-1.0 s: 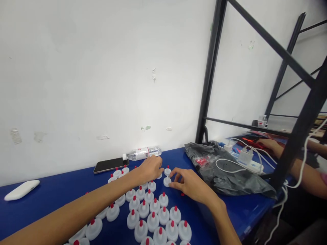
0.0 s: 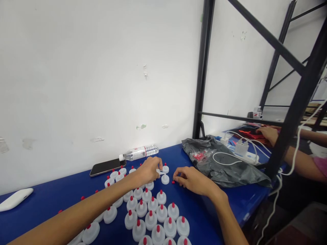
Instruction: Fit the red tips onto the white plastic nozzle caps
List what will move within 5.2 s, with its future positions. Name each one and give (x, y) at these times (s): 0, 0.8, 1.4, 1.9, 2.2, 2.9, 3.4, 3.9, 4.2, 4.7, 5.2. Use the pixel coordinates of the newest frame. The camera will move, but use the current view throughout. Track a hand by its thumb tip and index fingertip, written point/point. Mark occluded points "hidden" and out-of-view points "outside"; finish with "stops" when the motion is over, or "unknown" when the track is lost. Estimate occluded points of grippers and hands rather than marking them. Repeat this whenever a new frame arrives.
white nozzle cap: (166, 169) (166, 169) (169, 165) (157, 164) (147, 167) (149, 174) (146, 166) (152, 176) (154, 189) stops
white nozzle cap: (161, 197) (161, 197) (161, 197) (161, 197) (161, 197) (161, 197) (161, 197) (161, 197) (161, 197) (161, 195) (155, 173)
small red tip: (166, 164) (166, 164) (164, 162) (162, 159) (157, 165) hidden hidden hidden hidden hidden hidden
left hand: (164, 173)/(162, 168) (164, 170)/(163, 165) (172, 161)/(170, 157) (163, 172)/(162, 163) (153, 174)/(152, 167) (164, 179)/(159, 182) (159, 168)/(157, 168) (160, 175)/(158, 170) (161, 180)/(163, 171) (159, 176)/(158, 177) (162, 178)/(155, 181)
right hand: (175, 178)/(174, 183) (176, 186)/(176, 184) (174, 165)/(174, 168) (157, 170)/(158, 163) (158, 167)/(162, 175) (156, 164)/(167, 181) (173, 168)/(177, 176) (165, 165)/(164, 169) (161, 168)/(160, 174) (159, 187)/(160, 191) (155, 165)/(163, 181)

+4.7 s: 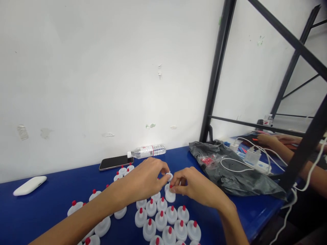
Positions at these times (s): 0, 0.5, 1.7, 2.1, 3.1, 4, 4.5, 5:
white nozzle cap: (170, 195) (167, 173) (180, 177) (194, 189) stops
white nozzle cap: (183, 214) (183, 214) (183, 214) (183, 215) (178, 167) (181, 172) (180, 190) (180, 181)
small red tip: (184, 208) (184, 208) (184, 208) (182, 196) (174, 158) hidden hidden hidden
left hand: (172, 176)/(170, 177) (176, 179)/(168, 181) (171, 179)/(171, 175) (184, 209)/(187, 205) (189, 174)/(184, 161) (192, 186)/(187, 198) (187, 198)/(183, 186) (179, 182)/(177, 170)
right hand: (171, 187)/(172, 191) (170, 165)/(177, 181) (182, 172)/(183, 174) (189, 181)/(189, 181) (180, 163)/(179, 159) (186, 156)/(196, 179) (185, 169)/(188, 176) (181, 178)/(182, 184)

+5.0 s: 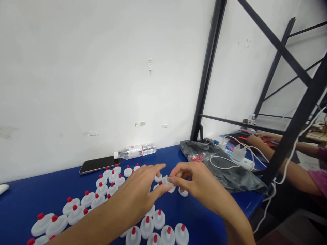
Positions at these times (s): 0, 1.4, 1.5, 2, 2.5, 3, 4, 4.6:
white nozzle cap: (168, 183) (169, 196) stops
white nozzle cap: (159, 218) (157, 166) (158, 170) (169, 184) (150, 191) (160, 188) (179, 200) (177, 199)
white nozzle cap: (168, 235) (168, 235) (168, 235) (168, 235) (168, 235) (168, 235) (165, 193) (163, 167)
small red tip: (160, 212) (164, 161) (167, 169) hidden hidden hidden hidden hidden
small red tip: (169, 230) (169, 230) (169, 230) (169, 230) (169, 230) (169, 230) (169, 188) (169, 162)
left hand: (167, 185)/(166, 172) (167, 176)/(163, 161) (161, 176)/(165, 164) (179, 185)/(175, 205) (166, 191)/(152, 212) (168, 196)/(166, 180) unknown
right hand: (169, 180)/(170, 187) (165, 171)/(162, 159) (169, 161)/(173, 175) (172, 161)/(180, 198) (193, 144)/(190, 170) (173, 162)/(171, 169) (176, 195)/(175, 196) (164, 174)/(160, 162)

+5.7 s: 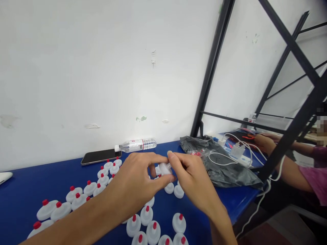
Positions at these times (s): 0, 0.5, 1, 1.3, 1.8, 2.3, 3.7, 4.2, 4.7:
white nozzle cap: (163, 169) (168, 161) (159, 165) (163, 190) (163, 199) stops
white nozzle cap: (179, 223) (179, 223) (179, 223) (179, 223) (179, 221) (180, 201) (172, 172) (173, 201) (176, 188)
left hand: (172, 174)/(172, 172) (179, 168)/(176, 179) (168, 169)/(165, 178) (168, 188)/(168, 191) (162, 195)/(169, 193) (163, 176)/(165, 173) (191, 185)/(183, 203) (179, 208)/(180, 201) (180, 199)/(174, 187)
right hand: (168, 153)/(181, 174) (175, 147)/(181, 171) (180, 152)/(183, 164) (174, 164)/(173, 168) (180, 218)/(174, 211) (183, 207)/(179, 204) (178, 156)/(189, 189) (175, 167)/(181, 176) (172, 176)/(174, 183)

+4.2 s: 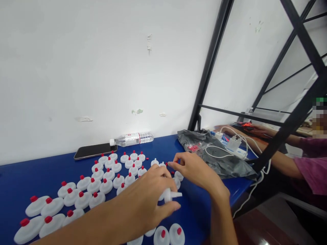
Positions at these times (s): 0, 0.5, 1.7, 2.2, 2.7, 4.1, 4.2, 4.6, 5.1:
white nozzle cap: (169, 195) (171, 183) (185, 189) stops
white nozzle cap: (177, 235) (177, 235) (167, 174) (166, 162) (162, 178) (172, 195) stops
white nozzle cap: hidden hidden hidden hidden hidden hidden (152, 184) (163, 157) (158, 150)
small red tip: hidden hidden hidden hidden hidden hidden (151, 177) (165, 150) (169, 150)
left hand: (175, 201)/(176, 194) (176, 192)/(170, 181) (167, 180)/(166, 178) (173, 168)/(169, 169) (179, 183)/(172, 187) unknown
right hand: (172, 161)/(177, 170) (168, 170)/(170, 177) (165, 165)/(184, 180) (168, 149)/(185, 171) (218, 135)/(229, 160) (171, 181)/(170, 184) (167, 183)/(164, 175) (160, 163)/(159, 154) (171, 146)/(173, 156)

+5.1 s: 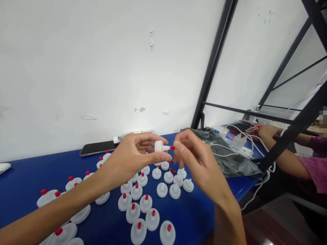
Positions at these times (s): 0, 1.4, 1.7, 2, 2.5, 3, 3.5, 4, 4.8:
white nozzle cap: (160, 147) (155, 170) (158, 178) (156, 180) (153, 183) stops
white nozzle cap: hidden hidden hidden hidden hidden (146, 171) (161, 145) (155, 150) (156, 193)
small red tip: hidden hidden hidden hidden hidden (146, 164) (164, 137) hidden hidden
left hand: (173, 157)/(169, 145) (161, 169)/(162, 172) (157, 176)/(159, 178) (154, 176)/(158, 178) (154, 167)/(155, 175) (147, 165)/(146, 169) (163, 139)/(162, 132) (165, 159)/(162, 148) (163, 193)/(161, 184)
right hand: (174, 143)/(176, 153) (173, 161)/(172, 162) (196, 162)/(196, 170) (188, 163)/(188, 171) (186, 150)/(182, 154) (166, 155)/(163, 154) (160, 148)/(158, 140) (161, 143)/(173, 159) (211, 129)/(218, 156)

